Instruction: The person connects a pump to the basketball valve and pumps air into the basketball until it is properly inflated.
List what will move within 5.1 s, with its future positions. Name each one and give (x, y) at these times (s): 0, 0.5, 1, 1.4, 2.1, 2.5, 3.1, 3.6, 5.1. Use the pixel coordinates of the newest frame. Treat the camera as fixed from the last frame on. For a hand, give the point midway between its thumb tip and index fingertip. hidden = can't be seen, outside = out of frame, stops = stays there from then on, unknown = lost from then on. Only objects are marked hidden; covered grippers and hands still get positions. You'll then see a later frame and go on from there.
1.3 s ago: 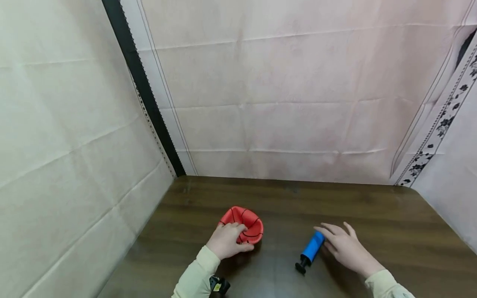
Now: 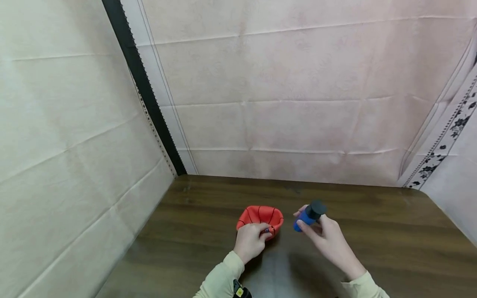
blue and black hand pump: (306, 218) (289, 215) (288, 215) (289, 216) (287, 220) (286, 220) (284, 220) (281, 220) (279, 220)
left hand: (270, 232) (271, 236) (271, 235) (272, 237) (276, 241) (276, 240) (276, 240) (275, 238) (273, 236)
right hand: (296, 217) (281, 213) (280, 216) (279, 217) (278, 221) (276, 220) (276, 219) (273, 219) (270, 219)

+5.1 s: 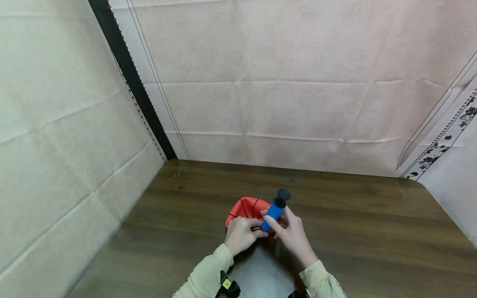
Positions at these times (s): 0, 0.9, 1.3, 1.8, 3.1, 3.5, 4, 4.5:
deflated red basketball: (248, 213) (245, 208) (225, 205) (233, 209) (228, 221) stops
blue and black hand pump: (274, 214) (271, 220) (253, 199) (266, 222) (268, 229) (271, 231) (265, 230) (267, 232)
left hand: (266, 229) (256, 223) (244, 217) (249, 228) (274, 230) (279, 231) (272, 229) (277, 233)
right hand: (264, 212) (279, 217) (279, 209) (275, 217) (308, 231) (283, 233) (295, 233) (294, 232)

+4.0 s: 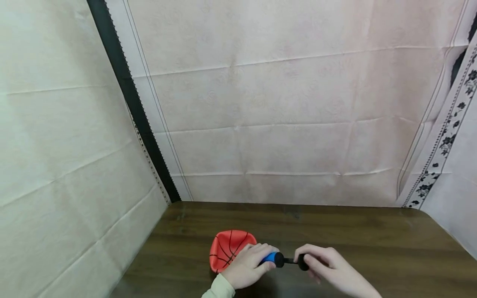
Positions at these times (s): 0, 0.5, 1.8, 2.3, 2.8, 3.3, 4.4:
right hand: (300, 258) (298, 258) (289, 254) (306, 255) (290, 254) (296, 252) (304, 258)

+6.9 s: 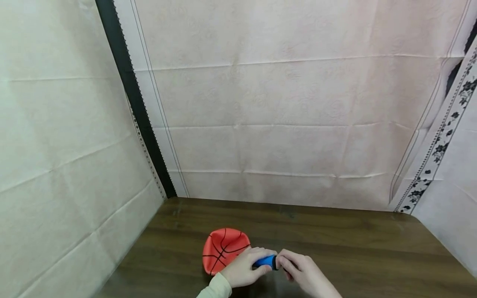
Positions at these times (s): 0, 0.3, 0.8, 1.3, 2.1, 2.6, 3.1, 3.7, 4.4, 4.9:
deflated red basketball: (225, 251) (223, 249) (224, 251) (218, 246) (221, 246) (217, 245) (223, 246) (219, 244) stops
blue and black hand pump: (266, 262) (264, 259) (267, 262) (259, 253) (263, 257) (255, 248) (263, 257) (257, 250) (263, 260) (258, 253)
left hand: (274, 260) (271, 258) (275, 262) (267, 253) (269, 255) (262, 247) (271, 256) (265, 248) (270, 260) (267, 252)
right hand: (277, 263) (287, 261) (285, 264) (285, 259) (272, 266) (293, 261) (274, 266) (300, 259) (278, 268) (298, 260)

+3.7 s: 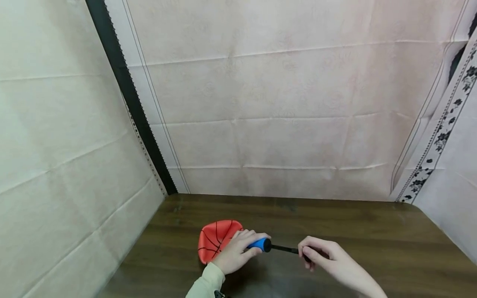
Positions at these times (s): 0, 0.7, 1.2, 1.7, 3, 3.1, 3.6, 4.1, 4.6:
blue and black hand pump: (258, 245) (263, 255) (258, 248) (261, 255) (263, 256) (260, 253) (255, 248) (258, 246) (255, 243)
left hand: (266, 243) (271, 255) (267, 247) (269, 256) (270, 257) (267, 254) (263, 248) (266, 243) (262, 241)
right hand: (300, 254) (278, 263) (298, 254) (277, 267) (286, 268) (291, 266) (284, 261) (279, 244) (288, 242)

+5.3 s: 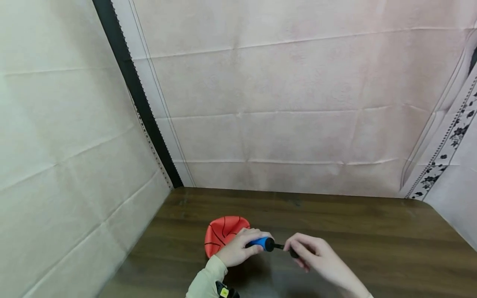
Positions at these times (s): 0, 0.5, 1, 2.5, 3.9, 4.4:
right hand: (287, 247) (282, 250) (278, 251) (295, 247) (278, 252) (300, 249)

